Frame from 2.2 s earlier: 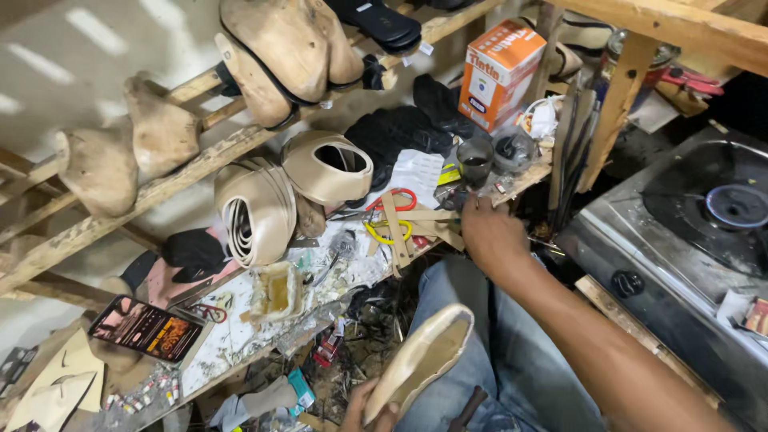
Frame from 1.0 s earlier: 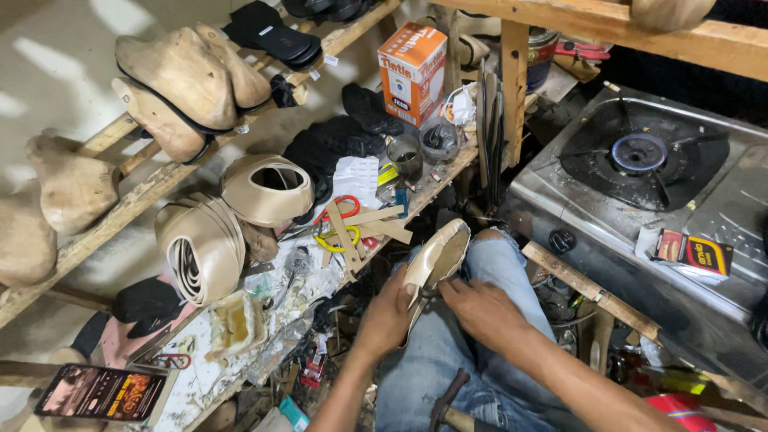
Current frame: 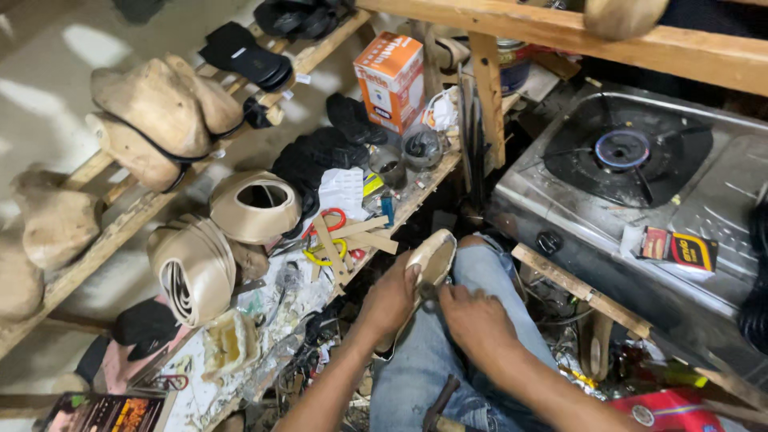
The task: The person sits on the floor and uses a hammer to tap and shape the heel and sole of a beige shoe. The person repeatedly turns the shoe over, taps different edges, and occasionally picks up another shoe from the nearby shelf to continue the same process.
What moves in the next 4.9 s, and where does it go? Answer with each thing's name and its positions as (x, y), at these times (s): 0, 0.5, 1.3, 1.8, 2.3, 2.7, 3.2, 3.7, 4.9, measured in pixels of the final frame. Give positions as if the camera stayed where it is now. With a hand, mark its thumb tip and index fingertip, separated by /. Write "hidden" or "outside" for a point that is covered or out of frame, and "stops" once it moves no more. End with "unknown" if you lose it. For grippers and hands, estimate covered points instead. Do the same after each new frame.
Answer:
beige shoe on a last: (430, 266) (417, 294) (464, 331) (647, 147) (532, 295) (440, 286) (445, 286) (443, 284) (444, 280)
metal lasting pliers: (432, 299) (490, 378) stops
left hand: (413, 267)/(411, 254) (416, 307)/(412, 273) (421, 262)/(423, 234) (464, 283)/(467, 269) (465, 284)/(437, 228) (403, 284)/(404, 260) (411, 284)/(415, 268) (414, 282)/(412, 266) (417, 283)/(405, 265)
right hand: (454, 324)/(451, 311) (436, 283)/(424, 261) (515, 310)/(467, 314) (641, 210)/(710, 136) (569, 275)/(550, 264) (425, 310)/(412, 258) (432, 308)/(438, 251) (430, 305)/(433, 241) (432, 302)/(438, 242)

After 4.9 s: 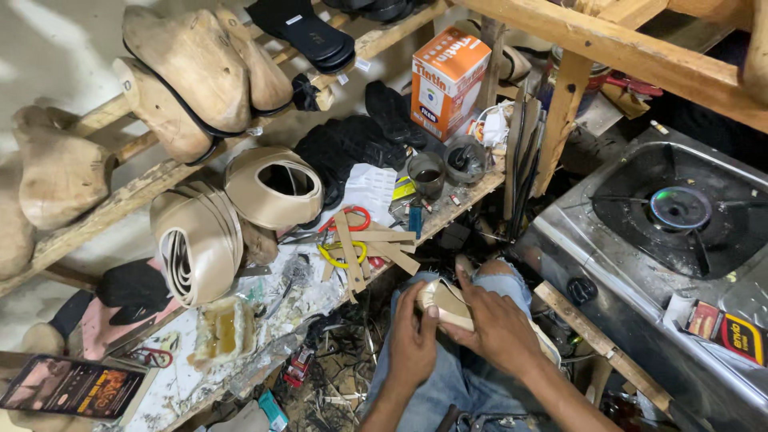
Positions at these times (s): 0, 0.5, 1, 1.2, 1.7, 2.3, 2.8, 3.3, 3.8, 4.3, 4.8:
beige shoe on a last: (462, 310) (493, 327) (483, 319) (494, 320) (505, 319) (538, 336) (499, 331) (454, 329) (415, 333) (456, 366) (448, 364)
cobbler's hammer: (449, 420) (495, 400) (567, 369) (478, 308) (451, 314) (453, 305) (454, 385) outside stops
metal lasting pliers: (494, 424) (494, 424) (494, 424) hidden hidden hidden hidden (518, 411) (417, 346) (452, 369) (449, 377)
left hand: (433, 308)/(421, 284) (451, 316)/(434, 286) (459, 329)/(441, 281) (459, 335)/(440, 287) (461, 335)/(440, 288) (456, 330)/(438, 287) (452, 332)/(437, 288) (438, 322)/(417, 283) (378, 319)/(378, 291) (426, 356)/(434, 338) (431, 356)/(428, 350)
right hand: (445, 331)/(463, 269) (446, 415)/(450, 380) (489, 344)/(486, 358) (478, 330)/(482, 331) (454, 330)/(458, 315) (449, 326)/(451, 309) (465, 387)/(476, 382) (499, 402)/(503, 382) (462, 370)/(441, 348) (478, 406)/(478, 384) (459, 410)/(458, 392)

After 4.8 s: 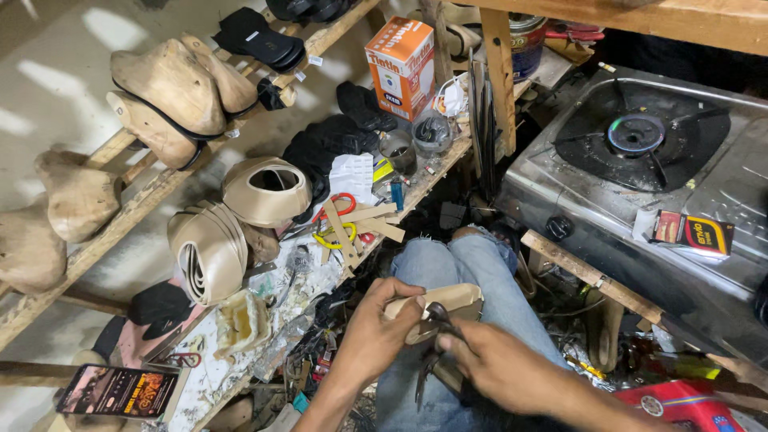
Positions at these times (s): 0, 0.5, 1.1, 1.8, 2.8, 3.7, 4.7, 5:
beige shoe on a last: (438, 308) (437, 311) (438, 312) (480, 265) (486, 265) (486, 279) (488, 275) (481, 278)
cobbler's hammer: (439, 372) (439, 372) (439, 372) (439, 372) (453, 343) (496, 276) (419, 252) (468, 240)
metal lasting pliers: (442, 320) (432, 335) hidden hidden hidden hidden (479, 387) (479, 387)
left hand: (421, 303)/(419, 301) (415, 312)/(410, 313) (415, 320)/(410, 311) (439, 262)/(447, 253) (456, 286)/(440, 248) (462, 315)/(438, 273) (454, 309)/(435, 271) (451, 315)/(435, 276)
right hand: (456, 349)/(455, 335) (437, 359)/(442, 357) (451, 367)/(444, 341) (460, 293)/(457, 248) (463, 354)/(469, 345) (507, 297)/(515, 329) (448, 276)/(450, 275) (466, 281)/(458, 273)

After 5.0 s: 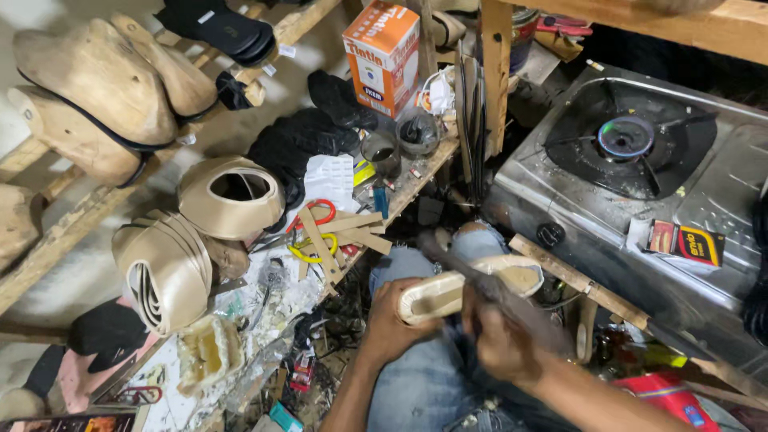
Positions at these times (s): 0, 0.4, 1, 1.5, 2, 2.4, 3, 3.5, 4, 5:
beige shoe on a last: (468, 288) (469, 288) (477, 277) (424, 246) (455, 303) (441, 291) (451, 301) (445, 299) (454, 300) (460, 320)
cobbler's hammer: (486, 288) (486, 332) (508, 318) (431, 410) stops
metal lasting pliers: (480, 420) (480, 420) (480, 420) hidden hidden hidden (530, 313) (541, 282) (491, 388) (483, 387)
tan cardboard strip: (352, 222) (352, 222) (352, 222) (352, 222) (352, 222) (352, 222) (352, 222) (352, 222) (352, 222) (574, 140)
left hand: (438, 328)/(420, 287) (435, 320)/(420, 269) (456, 301)/(441, 247) (420, 266)/(430, 244) (421, 328)/(402, 284) (408, 303)/(388, 265) (415, 309)/(398, 283) (407, 301)/(392, 279) (426, 323)/(401, 284) (422, 368)/(424, 323)
right hand: (460, 301)/(448, 290) (480, 328)/(477, 312) (489, 336)/(491, 336) (462, 411)/(445, 395) (466, 405)/(461, 395) (495, 417)/(494, 410) (552, 331)/(548, 310) (545, 275)/(541, 284) (519, 383)/(510, 369) (579, 172)/(573, 170)

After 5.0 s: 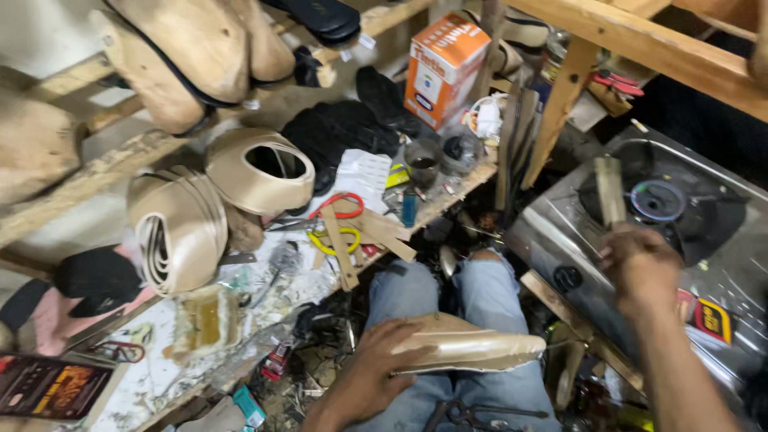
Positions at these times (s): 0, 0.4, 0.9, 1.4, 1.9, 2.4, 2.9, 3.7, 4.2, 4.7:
beige shoe on a last: (466, 346) (467, 318) (471, 320) (471, 296) (531, 337) (482, 273) (468, 274) hidden hidden hidden
tan cardboard strip: (611, 194) (458, 301) (449, 304) hidden hidden hidden hidden hidden hidden hidden
left hand: (417, 385)/(430, 341) (433, 327)/(419, 279) (427, 310)/(417, 291) (398, 295)/(409, 286) (389, 324)/(396, 316) (387, 358)/(387, 351) (399, 312)/(403, 311) (466, 280)/(463, 258) (421, 285)/(419, 257) outside
right hand: (607, 226)/(601, 222) (505, 314)/(493, 303) (453, 317)/(472, 270) (510, 336)/(535, 289) (541, 370)/(553, 330) (472, 281)/(484, 272) (468, 299)/(462, 290) (530, 250)/(531, 233) (491, 252)/(494, 232) (414, 149)/(399, 114)

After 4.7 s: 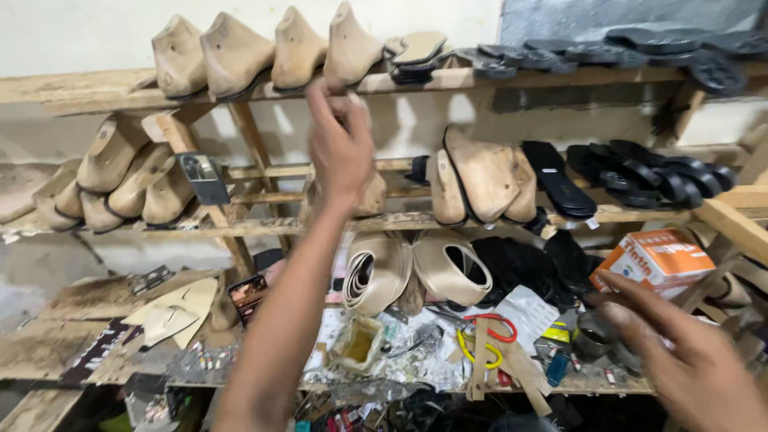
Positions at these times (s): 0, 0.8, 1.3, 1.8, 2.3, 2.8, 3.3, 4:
wooden shoe last with insole: (445, 190) (445, 190) (400, 183) (521, 326) outside outside outside outside
large wooden shoe last: (484, 174) (484, 174) (479, 171) (459, 189) stops
stack of beige shoe uppers: (377, 272) (377, 272) (377, 272) (377, 272) (377, 272) (387, 264) (353, 260) (426, 264)
left hand: (361, 115)/(339, 92) (380, 191)/(364, 166) (392, 168)/(392, 165) (523, 431)/(514, 386) outside (411, 292)/(389, 283) (351, 235)/(348, 234) (387, 271)/(405, 272)
right hand: (613, 328)/(608, 294) (497, 214)/(511, 189) (470, 220)/(477, 186) (540, 400)/(563, 353) outside outside outside (415, 284)/(466, 243)

